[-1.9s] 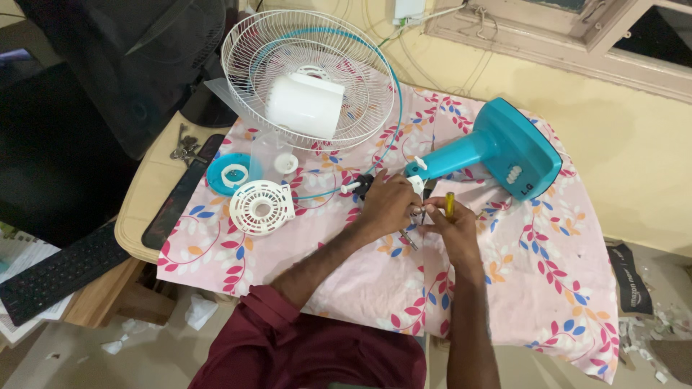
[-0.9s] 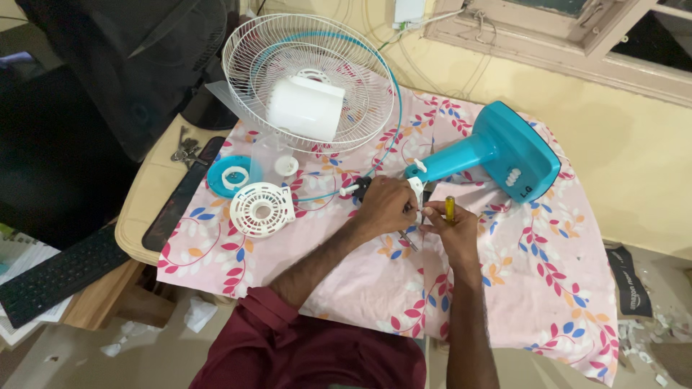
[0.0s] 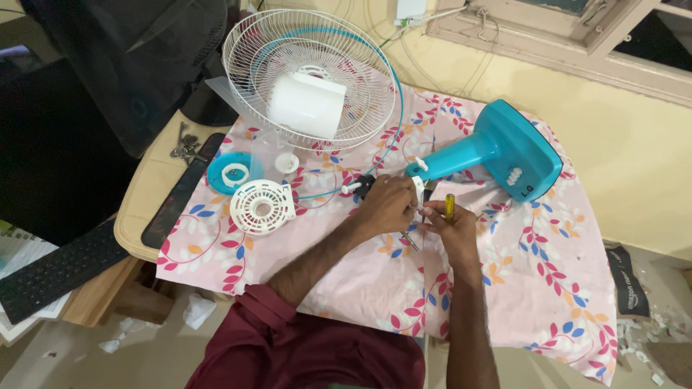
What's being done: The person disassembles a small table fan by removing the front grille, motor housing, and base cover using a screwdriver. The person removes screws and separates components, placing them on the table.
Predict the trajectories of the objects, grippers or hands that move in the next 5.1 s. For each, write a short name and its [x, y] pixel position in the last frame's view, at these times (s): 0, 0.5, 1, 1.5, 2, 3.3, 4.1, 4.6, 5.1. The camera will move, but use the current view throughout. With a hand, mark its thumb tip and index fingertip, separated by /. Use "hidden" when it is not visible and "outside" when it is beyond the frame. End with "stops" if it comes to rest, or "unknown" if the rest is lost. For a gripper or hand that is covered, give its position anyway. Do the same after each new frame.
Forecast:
yellow-handled screwdriver: [450, 206] [449, 207] [443, 211] [441, 214] [445, 212] [437, 197] [413, 207] stops
left hand: [411, 209]/[412, 209] [409, 209]/[410, 210] [410, 209]/[412, 208] [410, 209]/[412, 208] [412, 208]/[413, 209] [353, 195]/[355, 179] [357, 188]/[350, 179] [364, 204]/[368, 194] [363, 207]/[370, 200]
right hand: [427, 209]/[424, 206] [424, 215]/[427, 204] [424, 210]/[424, 201] [426, 208]/[421, 203] [423, 211]/[421, 204] [425, 204]/[418, 199] [400, 219]/[401, 210] [397, 219]/[401, 213] [396, 215]/[404, 216]

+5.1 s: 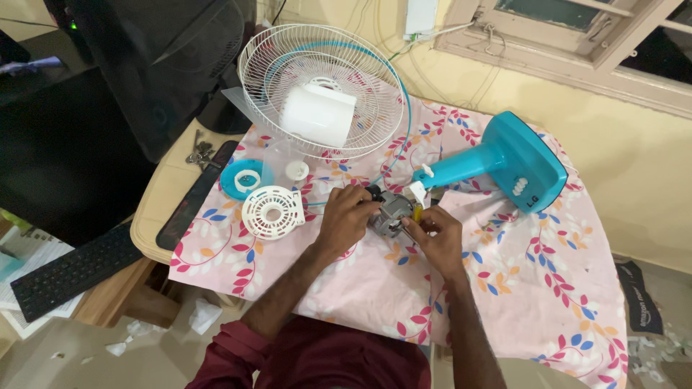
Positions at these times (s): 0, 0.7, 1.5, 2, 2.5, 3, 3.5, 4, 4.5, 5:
yellow-handled screwdriver: [417, 214] [426, 204] [430, 204] [429, 204] [426, 205] stops
left hand: [372, 213]/[380, 207] [378, 211]/[379, 204] [385, 219]/[393, 213] [387, 218]/[391, 213] [390, 215]/[386, 210] [367, 212]/[373, 193] [371, 205]/[361, 203] [369, 203]/[370, 183] stops
right hand: [405, 222]/[413, 223] [416, 207]/[417, 200] [420, 212]/[421, 206] [420, 214]/[420, 206] [416, 214]/[418, 207] stops

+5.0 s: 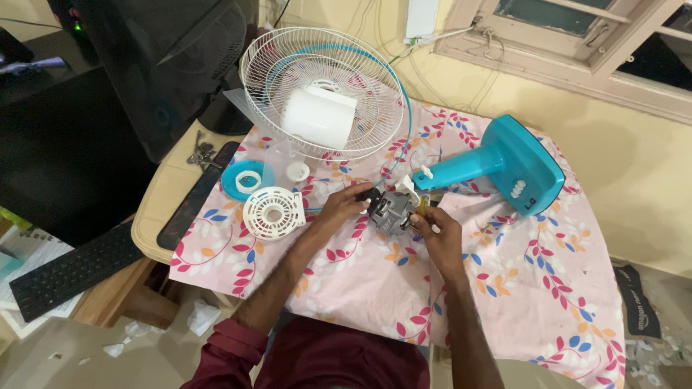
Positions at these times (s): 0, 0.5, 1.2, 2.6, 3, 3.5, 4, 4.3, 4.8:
yellow-handled screwdriver: [422, 206] [423, 206] [406, 214] [433, 213] [428, 213] [453, 209] [433, 208] [435, 206] [426, 213]
left hand: [366, 207]/[371, 187] [362, 213]/[367, 184] [372, 196]/[359, 171] [377, 201]/[358, 177] [377, 200]/[358, 177] [382, 203]/[372, 181] [389, 213]/[386, 206] [356, 195]/[355, 185] [382, 220]/[383, 208]
right hand: [413, 218]/[416, 213] [412, 217]/[414, 215] [394, 226]/[392, 222] [441, 222]/[442, 209] [431, 220]/[433, 210] [428, 209]/[419, 209] [402, 211]/[401, 204] [401, 212]/[402, 206] [397, 214]/[398, 207]

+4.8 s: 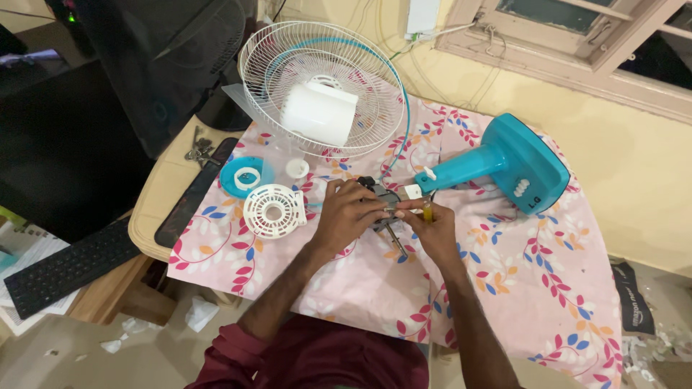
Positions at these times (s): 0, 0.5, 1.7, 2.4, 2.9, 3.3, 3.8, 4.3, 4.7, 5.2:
yellow-handled screwdriver: [428, 212] [432, 220] [437, 223] [436, 225] [433, 218] [429, 216] [427, 218] [428, 219] [435, 197] [381, 185]
long metal screw: hidden [399, 212] [404, 214] [401, 212] [320, 177] [311, 174] [300, 171] hidden hidden hidden
left hand: [384, 218]/[385, 206] [388, 218]/[390, 213] [397, 219]/[397, 208] [393, 219]/[393, 208] [322, 178]/[320, 173] [294, 169]/[298, 167] [304, 175]/[305, 168] [302, 181]/[302, 180] [359, 196]/[358, 184] [391, 194]/[390, 197]
right hand: [398, 212]/[400, 206] [408, 210]/[408, 204] [419, 216]/[413, 213] [421, 212]/[408, 221] [413, 216]/[411, 215] [411, 217]/[410, 215] [411, 219]/[411, 215] [411, 220]/[410, 216] [436, 207]/[432, 195] [393, 205]/[394, 197]

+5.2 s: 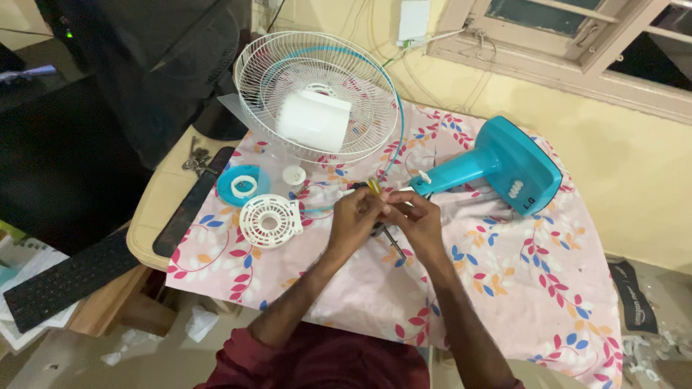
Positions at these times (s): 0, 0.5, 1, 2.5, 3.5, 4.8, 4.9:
yellow-handled screwdriver: [375, 189] [358, 192] [351, 188] [356, 185] [416, 134] [345, 170] [347, 169]
grey metal fan motor: [378, 214] [377, 207] [375, 203] [377, 204] [437, 157] [417, 167] [417, 167]
teal fan base with neck: [505, 168] [505, 168] [502, 163] [526, 227] [534, 248] [402, 227] [401, 229]
left hand: [385, 198]/[384, 200] [391, 232]/[353, 196] [392, 216]/[349, 201] [394, 214]/[355, 196] [429, 163]/[415, 144] [376, 174]/[358, 177] [378, 174]/[358, 177]
right hand: [387, 209]/[389, 200] [430, 200]/[417, 178] [457, 172]/[478, 159] [481, 205]/[495, 208] [507, 214]/[521, 230] [433, 225]/[449, 210] [459, 220]/[473, 206]

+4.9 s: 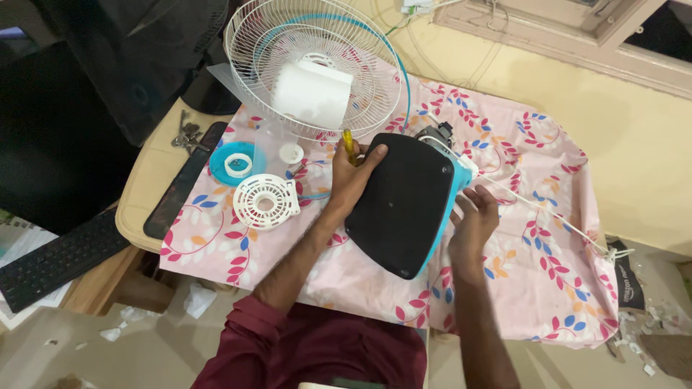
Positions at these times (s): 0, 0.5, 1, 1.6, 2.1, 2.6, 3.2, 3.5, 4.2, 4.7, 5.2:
yellow-handled screwdriver: [349, 143] [389, 139] [478, 248] [457, 228] [402, 171] [372, 156] [379, 154] [382, 154] [376, 137] [384, 151] [383, 177]
grey metal fan motor: [437, 136] [437, 136] [437, 136] [437, 136] [423, 140] [424, 125] [428, 125] [436, 113] stops
teal fan base with neck: [405, 205] [406, 205] [418, 225] [411, 211] [420, 217] [419, 206] [425, 201] [430, 200] [430, 175] stops
left hand: [382, 148]/[360, 151] [424, 168]/[390, 144] [469, 263]/[475, 225] [457, 233]/[448, 201] [399, 211]/[392, 156] [396, 192]/[388, 153] [406, 185]/[394, 148] [412, 182]/[395, 144] [397, 155]/[387, 125] [388, 155]/[382, 135] [394, 181]/[388, 166]
right hand: [463, 197]/[478, 183] [476, 196]/[450, 194] [447, 196]/[436, 190] [508, 167]/[503, 172] [430, 166]/[452, 141] [422, 146]/[442, 138] [448, 125]/[458, 112] [464, 218]/[489, 208] [443, 198]/[489, 174] [433, 204]/[467, 184] [381, 208]/[384, 191]

